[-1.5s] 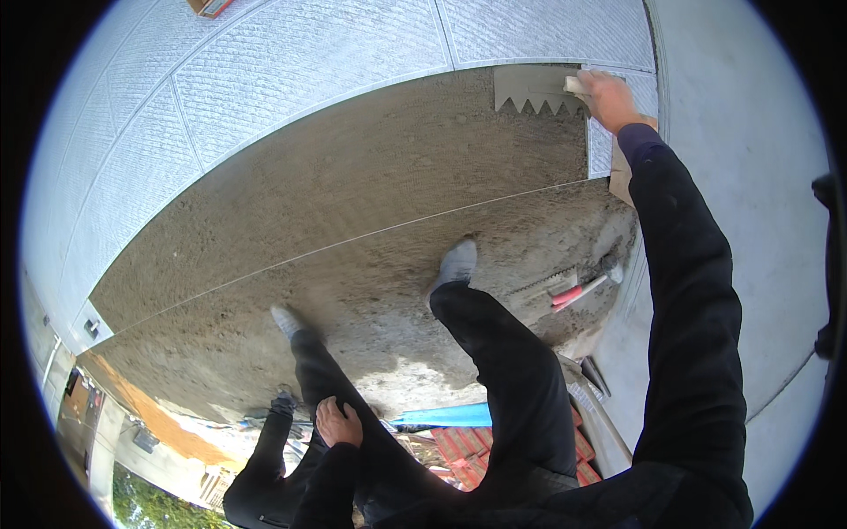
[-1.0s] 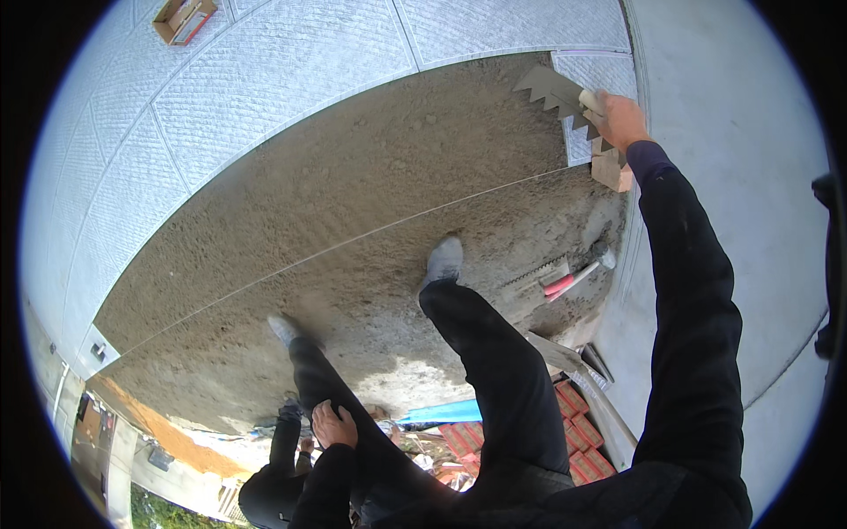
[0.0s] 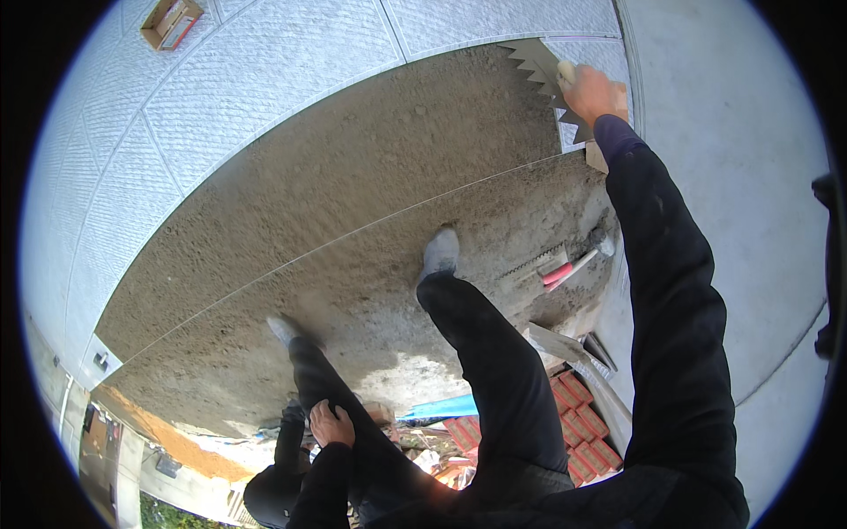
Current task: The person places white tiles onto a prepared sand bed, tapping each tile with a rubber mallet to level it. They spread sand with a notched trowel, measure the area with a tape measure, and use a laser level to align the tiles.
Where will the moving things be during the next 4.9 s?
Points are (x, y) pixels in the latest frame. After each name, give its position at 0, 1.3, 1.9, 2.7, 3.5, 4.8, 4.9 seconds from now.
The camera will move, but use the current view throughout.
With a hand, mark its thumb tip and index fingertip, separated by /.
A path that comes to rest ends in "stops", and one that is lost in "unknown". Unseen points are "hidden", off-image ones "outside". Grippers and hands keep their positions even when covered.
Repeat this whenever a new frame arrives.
notched trowel with pale handle: (553, 79) (447, 395) (160, 386) (131, 414) hidden (128, 426) (128, 426)
left hand: (337, 409)/(326, 402) (303, 453)/(305, 445) (246, 479)/(244, 472) (242, 473)/(246, 469) (208, 462)/(209, 458) (173, 465)/(175, 462) (173, 463)/(175, 461)
right hand: (562, 79)/(576, 80) (448, 413)/(480, 404) (174, 407)/(169, 394) (135, 419)/(128, 409) (143, 420)/(138, 411) (130, 429)/(128, 425) (130, 429)/(127, 423)

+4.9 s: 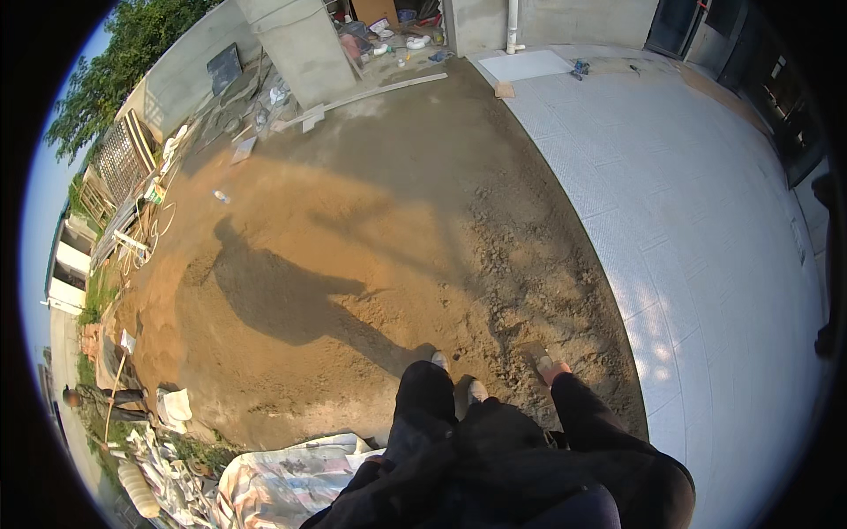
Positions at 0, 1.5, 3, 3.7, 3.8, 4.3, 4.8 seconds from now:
left hand: (387, 449)/(387, 447) (418, 233)/(419, 248) (352, 217)/(350, 222) (301, 180)/(303, 186) (295, 177)/(296, 183) (276, 183)/(281, 183) (233, 183)/(236, 185)
right hand: (534, 366)/(548, 367) (385, 137)/(391, 136) (445, 115)/(450, 118) (411, 111)/(422, 110) (407, 107)/(417, 106) (357, 96)/(364, 95) (331, 119)/(336, 119)

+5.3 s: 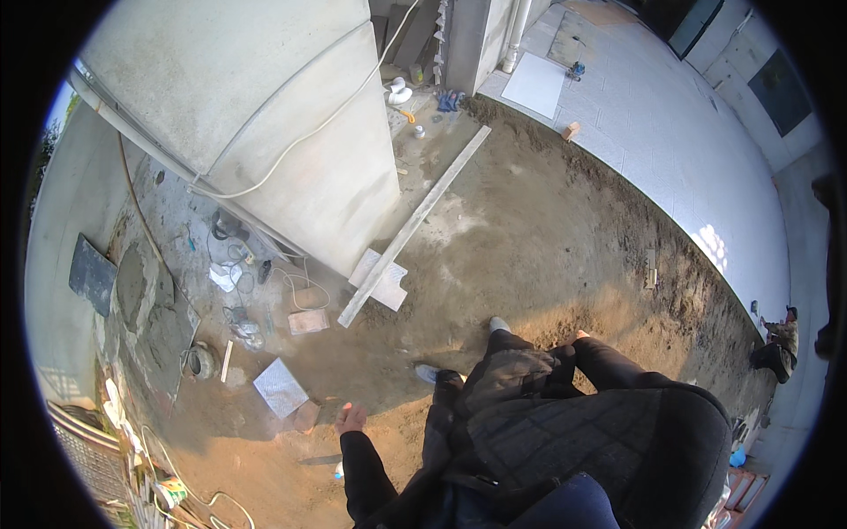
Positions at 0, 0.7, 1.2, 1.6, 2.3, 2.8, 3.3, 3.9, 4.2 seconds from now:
teal tape measure: (367, 115) (367, 115) (367, 115) (367, 115) (367, 115) (367, 115) (360, 118) (409, 120) (438, 148)
left hand: (353, 408)/(347, 402) (423, 384)/(417, 379) (425, 329)/(418, 329) (445, 262)/(442, 265) (412, 141)/(406, 146) (386, 128)/(374, 130) (364, 120)/(357, 125) (405, 125)/(403, 130) (433, 152)/(428, 158)
right hand: (559, 351)/(564, 344) (586, 338)/(584, 336) (595, 351)/(598, 360) (610, 310)/(612, 321) (479, 134)/(480, 134) (424, 123)/(424, 116) (425, 125)/(425, 118) (424, 123)/(424, 116) (425, 128)/(420, 124)

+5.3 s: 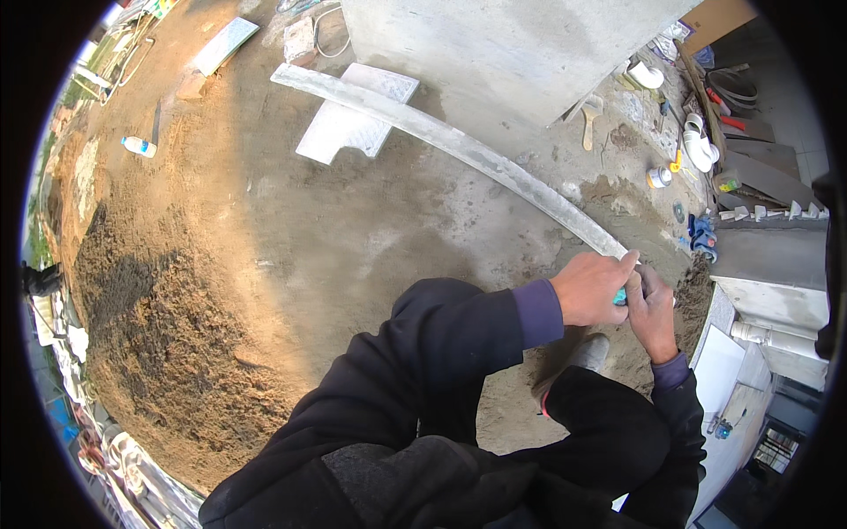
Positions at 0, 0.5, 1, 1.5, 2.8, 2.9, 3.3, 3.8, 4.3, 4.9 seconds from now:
teal tape measure: (619, 295) (429, 249) (335, 402) (250, 355) (251, 312) (251, 312) (245, 310) (258, 313) (261, 310) (235, 279)
left hand: (619, 310)/(626, 254) (440, 258)/(431, 237) (312, 395)/(310, 396) (248, 342)/(248, 352) (253, 307)/(253, 312) (254, 307)/(254, 314) (247, 300)/(248, 314) (255, 300)/(252, 310) (259, 295)/(254, 302) (233, 256)/(224, 270)
right hand: (628, 273)/(626, 276) (631, 203)/(631, 202) (552, 136)/(551, 136) (475, 353)/(473, 350) (445, 365)/(445, 365) (450, 366)/(452, 368) (522, 386)/(513, 397) (460, 440)/(449, 451) (453, 452)/(445, 457) (436, 437)/(428, 442)

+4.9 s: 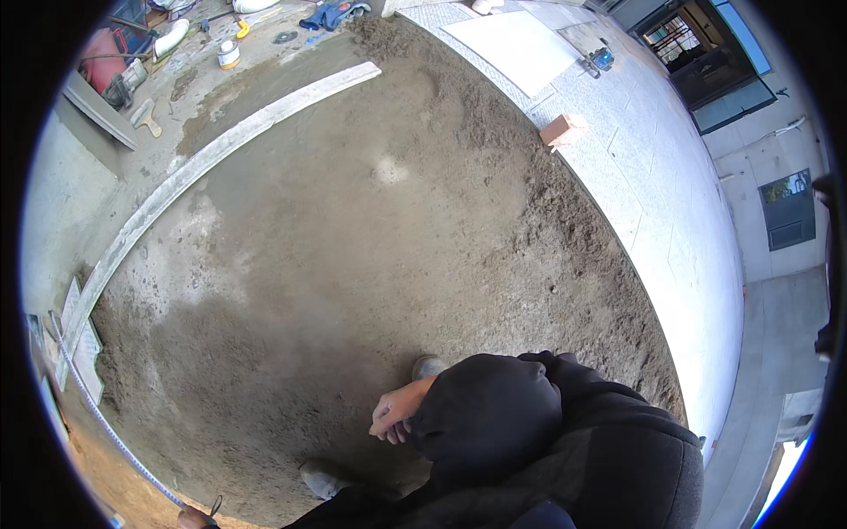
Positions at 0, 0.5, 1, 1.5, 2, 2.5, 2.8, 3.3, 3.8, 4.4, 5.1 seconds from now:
teal tape measure: (193, 513) (193, 515) (191, 502) (189, 514) (192, 517) (211, 498) (209, 500) (203, 494) (206, 501) (190, 490) (189, 489)
left hand: (175, 503)/(190, 516) (182, 499)/(190, 513) (187, 495)/(196, 503) (185, 509)/(193, 514) (184, 510)/(198, 518) (208, 494)/(220, 498) (204, 493)/(216, 499) (198, 489)/(208, 493) (190, 487)/(198, 493) (179, 480)/(188, 486) (177, 478)/(188, 487)
right hand: (370, 432)/(386, 439) (373, 432)/(385, 437) (389, 417)/(397, 424) (380, 404)/(385, 410) (351, 390)/(357, 394) (320, 352)/(327, 357) (296, 416)/(306, 421) (299, 419)/(309, 423) (278, 440)/(298, 441) stops

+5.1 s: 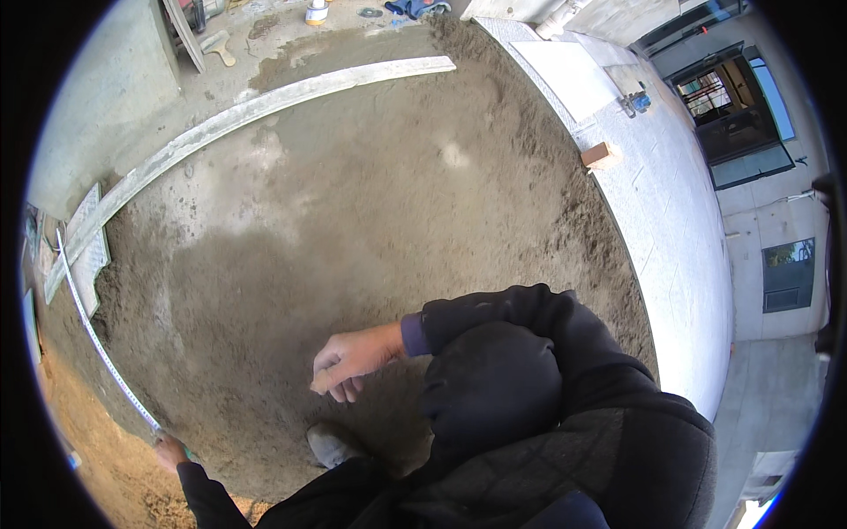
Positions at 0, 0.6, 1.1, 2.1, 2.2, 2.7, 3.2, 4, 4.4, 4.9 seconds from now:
teal tape measure: (165, 440) (160, 426) (162, 425) (163, 506) (163, 506) hidden hidden hidden hidden hidden
left hand: (155, 426)/(164, 438) (154, 423)/(146, 419) (160, 415)/(149, 428) outside outside (313, 504)/(278, 486) (542, 385)/(487, 346) outside outside outside
right hand: (316, 387)/(329, 393) (316, 387)/(331, 393) (335, 359)/(345, 367) (623, 432)/(613, 432) (649, 425)/(636, 438) (639, 467)/(625, 482) (670, 385)/(658, 397) (665, 331)/(651, 357) (669, 262)/(658, 290) (675, 198)/(672, 224)

